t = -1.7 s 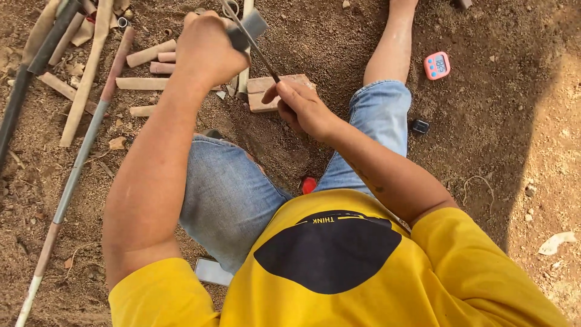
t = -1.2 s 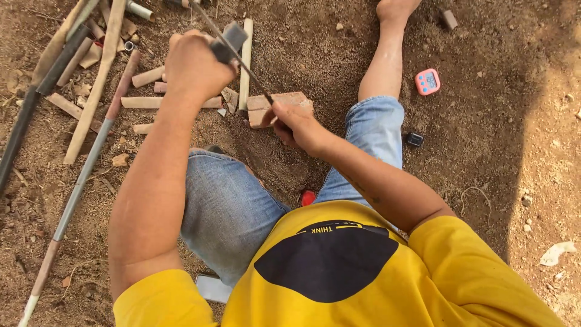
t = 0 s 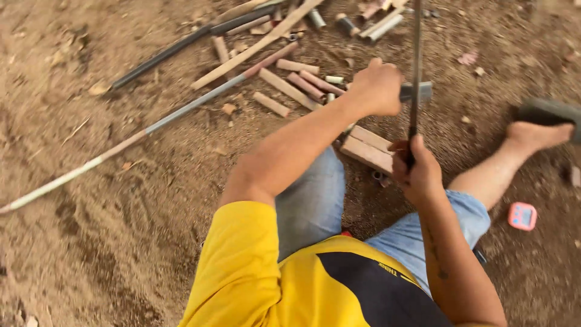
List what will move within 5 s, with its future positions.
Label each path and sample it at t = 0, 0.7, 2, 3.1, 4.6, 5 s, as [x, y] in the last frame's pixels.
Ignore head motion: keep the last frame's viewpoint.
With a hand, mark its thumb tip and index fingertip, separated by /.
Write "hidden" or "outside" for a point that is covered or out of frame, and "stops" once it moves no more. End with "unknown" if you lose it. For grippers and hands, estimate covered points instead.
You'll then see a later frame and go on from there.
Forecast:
short gray pipe: [409, 92] [425, 92] [397, 113] [381, 106] [367, 91] [366, 89]
long metal blade with black handle: [417, 71] [435, 48] [401, 115] [388, 81] [373, 91] [373, 105]
left hand: [388, 103]/[387, 97] [398, 99]/[405, 95] [379, 123]/[380, 112] [369, 111]/[365, 92] [357, 108]/[348, 97] [356, 106]/[348, 90]
right hand: [419, 135]/[395, 147] [432, 120]/[407, 136] [407, 142]/[380, 154] [394, 136]/[368, 149] [386, 149]/[365, 164] [384, 150]/[362, 165]

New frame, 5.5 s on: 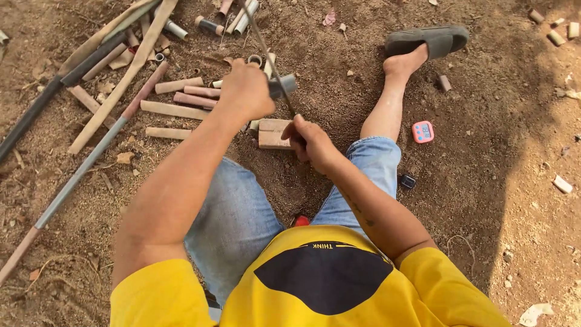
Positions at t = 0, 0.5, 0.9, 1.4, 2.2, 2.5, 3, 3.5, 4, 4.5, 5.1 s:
short gray pipe: [277, 87] [277, 75] [268, 76] [248, 66] [264, 66] [275, 68] [263, 60] [262, 61] [262, 58] [285, 77] [256, 57]
long metal blade with black handle: [271, 64] [279, 69] [277, 83] [264, 88] [274, 85] [280, 68] [270, 68] [270, 65] [271, 67] [282, 57] [266, 70]
left hand: [266, 99]/[261, 84] [266, 94]/[256, 77] [255, 86]/[247, 79] [240, 80]/[227, 69] [251, 80]/[245, 76] [262, 88]/[258, 76] [250, 78]/[244, 69] [258, 71]/[249, 73] [253, 71]/[247, 75] [270, 93]/[266, 86] [247, 71]/[242, 70]
right hand: [300, 115]/[284, 135] [304, 112]/[289, 135] [298, 117]/[283, 142] [294, 132]/[279, 157] [304, 133]/[290, 155] [307, 115]/[293, 138] [303, 126]/[290, 149] [306, 126]/[293, 147] [309, 124]/[296, 149] [311, 112]/[297, 135] [307, 131]/[296, 154]

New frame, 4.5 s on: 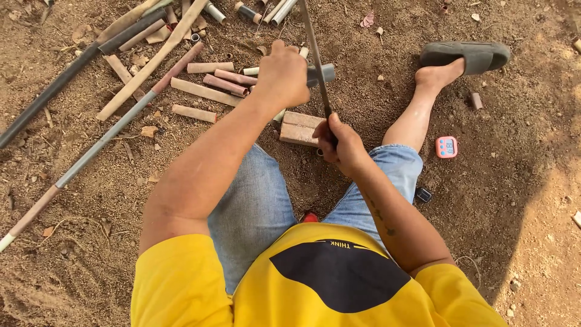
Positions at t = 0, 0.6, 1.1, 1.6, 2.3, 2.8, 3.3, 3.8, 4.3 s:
short gray pipe: [314, 75] [288, 51] [306, 73] [321, 75] [317, 78] [321, 75] [301, 58] [291, 50] [313, 71]
long metal blade with black handle: [315, 55] [297, 65] [307, 59] [321, 48] [315, 46] [320, 49] [308, 62] [303, 71] [313, 54]
left hand: [297, 89]/[294, 82] [277, 64]/[272, 62] [289, 87]/[286, 73] [304, 87]/[302, 80] [300, 90]/[297, 85] [299, 87]/[304, 78] [291, 74]/[287, 68] [278, 63]/[272, 59] [294, 85]/[293, 79]
right hand: [335, 113]/[318, 135] [328, 132]/[314, 153] [333, 119]/[318, 142] [342, 107]/[322, 129] [337, 112]/[320, 133] [344, 108]/[322, 131] [336, 125]/[319, 148] [336, 130]/[321, 153] [339, 118]/[324, 139]

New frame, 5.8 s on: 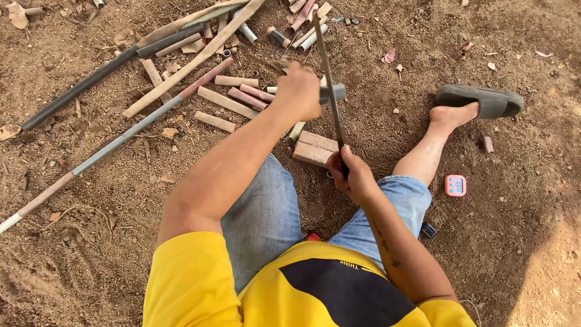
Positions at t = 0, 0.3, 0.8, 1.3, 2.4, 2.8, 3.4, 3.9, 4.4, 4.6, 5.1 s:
short gray pipe: [326, 94] [323, 83] [335, 97] [329, 82] [323, 82] [322, 74] [322, 71] [318, 69] [316, 68] [317, 69] [314, 78]
long metal blade with black handle: [330, 87] [329, 89] [337, 79] [335, 86] [330, 90] [331, 92] [330, 87] [331, 94] [343, 87] [364, 75] [324, 81]
left hand: [306, 104]/[309, 95] [306, 98]/[305, 88] [318, 107]/[320, 99] [315, 96]/[312, 90] [308, 97]/[309, 88] [310, 85]/[304, 83] [310, 84]/[306, 83] [308, 87]/[306, 79] [310, 86]/[307, 85] [308, 90]/[309, 84] [310, 96]/[300, 93]
right hand: [349, 145]/[328, 161] [349, 148]/[329, 165] [355, 140]/[333, 156] [354, 145]/[334, 161] [348, 150]/[327, 166] [350, 158]/[332, 175] [351, 150]/[333, 170] [350, 159]/[338, 153] [355, 158]/[354, 140] [361, 156]/[374, 131] [348, 159]/[354, 124]

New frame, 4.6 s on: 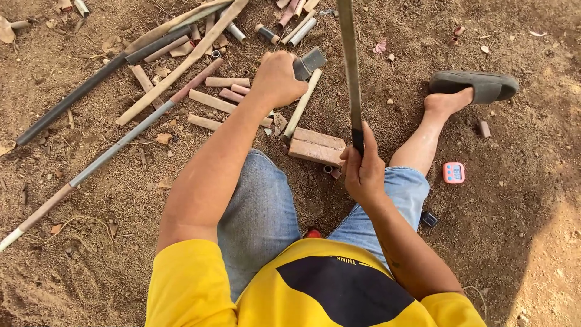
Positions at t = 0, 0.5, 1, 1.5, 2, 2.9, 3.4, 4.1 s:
short gray pipe: [305, 64] [302, 74] [315, 90] [321, 94] [309, 76] [302, 76] [305, 73] [313, 86]
long metal blade with black handle: [351, 68] [312, 77] [314, 70] [318, 67] [309, 64] [305, 72] [340, 78] [335, 93]
left hand: [297, 87]/[297, 80] [299, 92]/[289, 90] [313, 105]/[301, 105] [315, 108]/[302, 105] [306, 93]/[296, 93] [291, 91]/[286, 92] [300, 94]/[293, 92] [309, 110]/[305, 104]
right hand: [353, 151]/[365, 124] [341, 154]/[345, 118] [337, 148]/[337, 114] [337, 146]/[339, 108] [332, 150]/[334, 112] [329, 158]/[334, 122] [342, 157]/[361, 119] [357, 163]/[349, 138]

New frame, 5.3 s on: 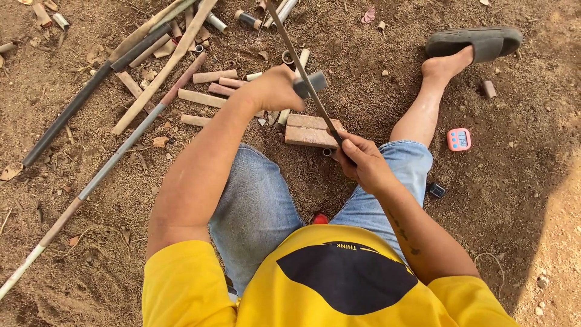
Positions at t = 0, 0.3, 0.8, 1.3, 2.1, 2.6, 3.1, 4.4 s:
short gray pipe: [304, 86] [281, 70] [298, 92] [290, 72] [284, 62] [288, 69] [309, 77] [284, 58]
long metal blade with black handle: [303, 76] [291, 82] [289, 68] [287, 58] [287, 61] [290, 63] [302, 51] [291, 63]
left hand: [305, 110]/[299, 104] [287, 94]/[277, 91] [301, 111]/[279, 108] [294, 89]/[281, 88] [281, 81]/[272, 76] [275, 82]/[272, 81] [297, 91]/[289, 86] [274, 74]/[269, 76]
right hand: [348, 141]/[335, 126] [338, 142]/[325, 131] [334, 131]/[318, 123] [331, 123]/[317, 114] [332, 127]/[318, 119] [331, 128]/[317, 123] [337, 109]/[332, 125] [333, 127]/[330, 144]

